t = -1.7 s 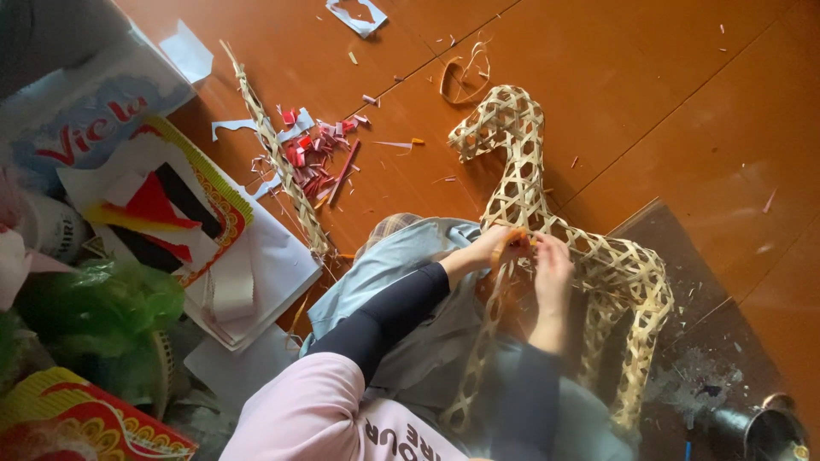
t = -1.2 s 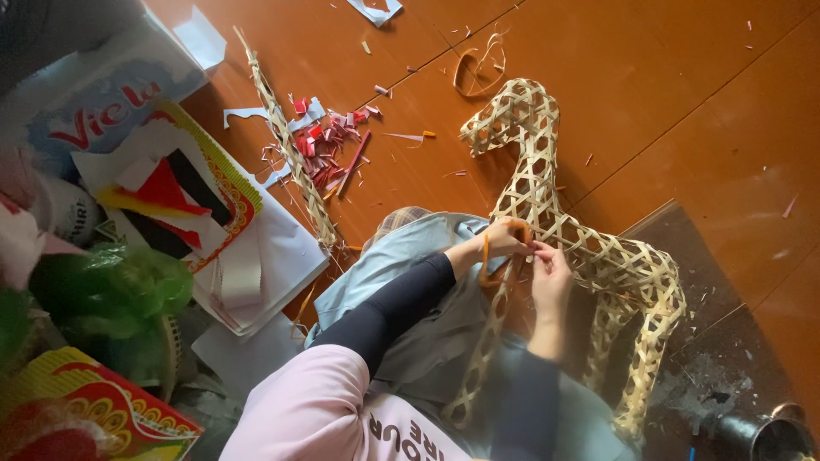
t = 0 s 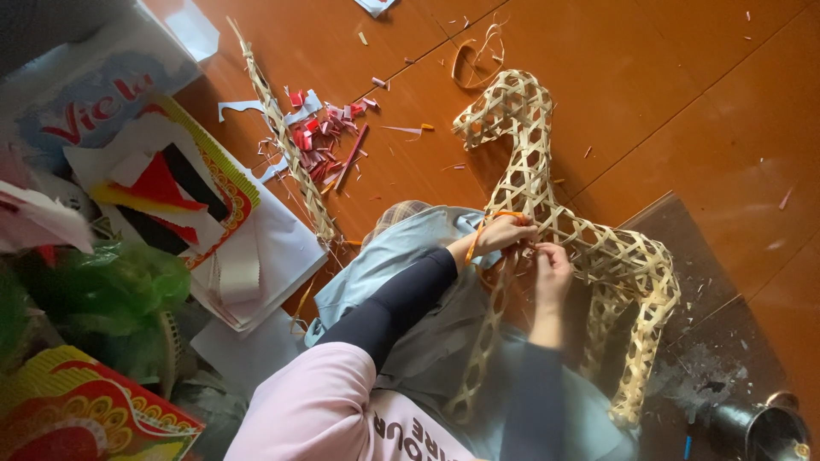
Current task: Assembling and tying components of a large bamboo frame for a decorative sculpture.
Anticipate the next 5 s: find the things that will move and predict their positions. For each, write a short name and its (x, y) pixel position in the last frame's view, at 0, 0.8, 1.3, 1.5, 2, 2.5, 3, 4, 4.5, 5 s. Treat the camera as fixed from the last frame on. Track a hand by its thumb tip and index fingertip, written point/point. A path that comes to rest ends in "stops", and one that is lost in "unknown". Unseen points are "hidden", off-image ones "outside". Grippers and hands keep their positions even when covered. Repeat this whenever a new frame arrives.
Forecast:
woven bamboo horse frame: (566, 234) (568, 235) (581, 245) (577, 243) (576, 243) (576, 243) (604, 247) (589, 215) (583, 226) (599, 226)
orange tying strip: (493, 223) (520, 232) (558, 256) (548, 264) (536, 247) (538, 250) (552, 241) (525, 180) (510, 204) (498, 160)
left hand: (537, 229)/(536, 238) (534, 243)/(535, 235) (535, 253)/(536, 247) (537, 250)/(539, 244) (536, 245)/(545, 226) (529, 249)/(526, 243) (539, 239)/(539, 236) (537, 182)/(533, 185) (521, 177)/(519, 179) (525, 162)/(529, 163)
right hand: (542, 246)/(534, 249) (536, 248)/(530, 253) (553, 248)/(563, 219) (542, 250)/(545, 236) (543, 247)/(539, 245) (541, 252)/(536, 247) (564, 238)/(575, 234) outside outside outside

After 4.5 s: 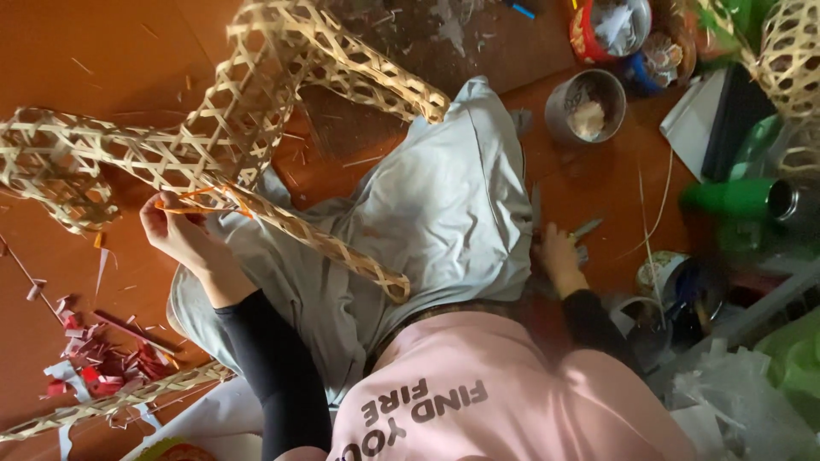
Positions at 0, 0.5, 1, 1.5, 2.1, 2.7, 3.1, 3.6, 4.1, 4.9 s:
woven bamboo horse frame: (237, 128) (223, 122) (232, 135) (229, 108) (250, 112) (244, 123) stops
orange tying strip: (199, 205) (113, 230) (151, 223) (174, 181) (179, 182) (231, 199) (318, 196) (303, 194) (298, 197) (319, 160)
red-handled scissors: (539, 237) (539, 236) (318, 216) (275, 185) (320, 185) (342, 150) stops
left hand: (160, 191)/(164, 192) (121, 198)/(126, 191) (178, 189)/(176, 176) (211, 172)/(223, 168) (221, 184)/(232, 187) (258, 187)/(271, 176) (296, 204)/(305, 193) (291, 200)/(289, 185) (296, 201)/(296, 192) (180, 158)/(153, 156)
right hand: (538, 239)/(548, 225) (540, 219)/(543, 217) (353, 229)/(352, 189) (274, 211)/(284, 183) (325, 208)/(331, 199) (318, 189)/(307, 175) (358, 134)/(343, 142) (324, 195)/(316, 194) (309, 205)/(308, 201) (330, 167)/(319, 164)

